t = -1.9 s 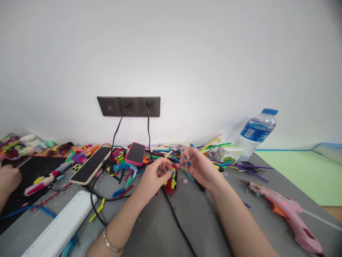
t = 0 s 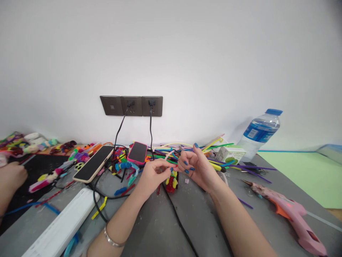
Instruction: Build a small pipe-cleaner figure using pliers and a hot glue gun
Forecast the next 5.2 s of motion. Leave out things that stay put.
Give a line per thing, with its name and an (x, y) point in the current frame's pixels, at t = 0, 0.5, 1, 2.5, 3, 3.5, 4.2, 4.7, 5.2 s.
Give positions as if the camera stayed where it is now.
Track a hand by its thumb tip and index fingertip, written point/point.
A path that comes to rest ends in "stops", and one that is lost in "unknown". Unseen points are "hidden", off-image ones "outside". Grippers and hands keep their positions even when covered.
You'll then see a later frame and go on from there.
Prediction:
yellow and red pipe-cleaner figure: (172, 181) (172, 181) (172, 181) (172, 181) (173, 175) (172, 165) (169, 162) stops
left hand: (173, 170)/(176, 168) (173, 168)/(177, 166) (176, 171)/(179, 171) (168, 169)/(170, 170) (175, 183)/(172, 163) (174, 173)/(174, 158) (172, 165)/(172, 161) (174, 164)/(175, 157) (173, 164)/(173, 158)
right hand: (194, 141)/(189, 164) (198, 139)/(190, 162) (197, 139)/(192, 163) (179, 159)/(177, 163) (177, 158)/(174, 161) (175, 156)/(170, 157) (191, 179)/(187, 181) (182, 160)/(182, 161) (178, 157)/(179, 158)

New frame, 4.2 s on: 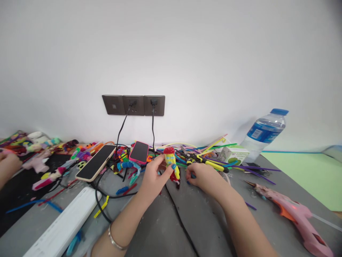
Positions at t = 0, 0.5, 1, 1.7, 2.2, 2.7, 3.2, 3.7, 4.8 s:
left hand: (174, 165)/(174, 161) (177, 164)/(177, 157) (175, 164)/(175, 158) (177, 167)/(177, 158) (177, 166)/(177, 159) (173, 160)/(174, 156) (174, 160)/(174, 157) (172, 159)/(166, 158) (172, 159)/(166, 159)
right hand: (193, 179)/(189, 181) (184, 160)/(184, 161) (180, 157)/(182, 158) (176, 161)/(179, 163) (178, 160)/(180, 163) (191, 176)/(188, 179) (186, 165)/(187, 175) (180, 181)/(179, 182) (180, 171)/(175, 173)

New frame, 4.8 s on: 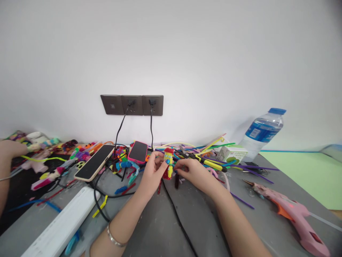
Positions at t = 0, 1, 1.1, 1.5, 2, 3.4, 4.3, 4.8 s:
left hand: (170, 159)/(164, 158) (170, 159)/(166, 156) (170, 159)/(166, 156) (170, 160)/(166, 157) (173, 162)/(169, 155) (172, 162)/(173, 157) (171, 160)/(170, 155) (172, 163)/(170, 155)
right hand: (179, 171)/(174, 173) (185, 174)/(182, 177) (185, 179)/(183, 180) (187, 177)/(183, 181) (180, 159)/(177, 158) (176, 168)/(177, 168) (190, 152)/(189, 163) unknown

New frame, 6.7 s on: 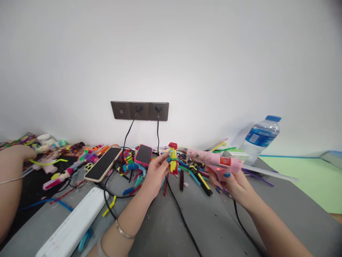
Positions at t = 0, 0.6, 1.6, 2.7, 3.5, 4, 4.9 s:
pink hot glue gun: (220, 162) (218, 164) (219, 164) (220, 165) (230, 162) (228, 156) (231, 152)
left hand: (171, 158)/(173, 152) (171, 159)/(172, 151) (171, 160)/(171, 152) (171, 159)/(172, 151) (172, 158)/(171, 153) (175, 160)/(173, 162) (175, 164)/(176, 163)
right hand: (221, 169)/(207, 176) (220, 173)/(219, 188) (221, 173)/(220, 186) (221, 174)/(222, 187) (231, 169)/(215, 174) (227, 163)/(214, 169) (232, 157)/(213, 162)

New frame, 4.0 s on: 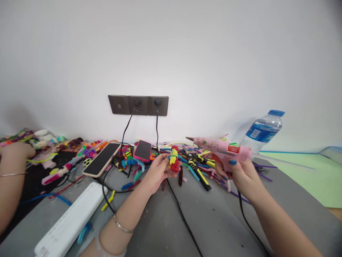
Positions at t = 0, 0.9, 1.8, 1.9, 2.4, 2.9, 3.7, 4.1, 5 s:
yellow and red pipe-cleaner figure: (174, 158) (168, 157) (171, 153) (171, 152) (173, 152) (172, 151) (173, 151) (172, 151) (180, 154)
pink hot glue gun: (228, 151) (231, 148) (222, 153) (219, 155) (216, 156) (217, 155) (217, 156) (217, 153) (319, 178)
left hand: (173, 155)/(172, 158) (174, 160)/(175, 158) (165, 160)/(166, 155) (165, 159)/(166, 155) (166, 160)/(167, 156) (166, 159)/(167, 156) (166, 159)/(167, 156) (166, 158)/(167, 158) (177, 161)/(171, 159)
right hand: (227, 158)/(213, 164) (232, 152)/(213, 157) (222, 158)/(209, 167) (220, 159)/(209, 169) (217, 162)/(215, 176) (217, 161)/(216, 177) (216, 162)/(219, 178) (217, 160)/(220, 176) (311, 174)/(292, 165)

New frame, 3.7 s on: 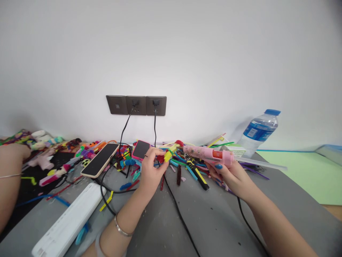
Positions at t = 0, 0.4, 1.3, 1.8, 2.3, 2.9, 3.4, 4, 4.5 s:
yellow and red pipe-cleaner figure: (171, 151) (171, 151) (178, 154) (176, 152) (171, 147) (170, 147) (171, 148) stops
pink hot glue gun: (213, 156) (213, 153) (312, 176) (303, 190) (296, 200) stops
left hand: (164, 159)/(165, 156) (164, 158)/(165, 158) (175, 161)/(169, 158) (174, 158)/(169, 156) (167, 155)/(163, 153) stops
right hand: (213, 162)/(217, 177) (214, 160)/(217, 175) (306, 173)/(288, 163) unknown

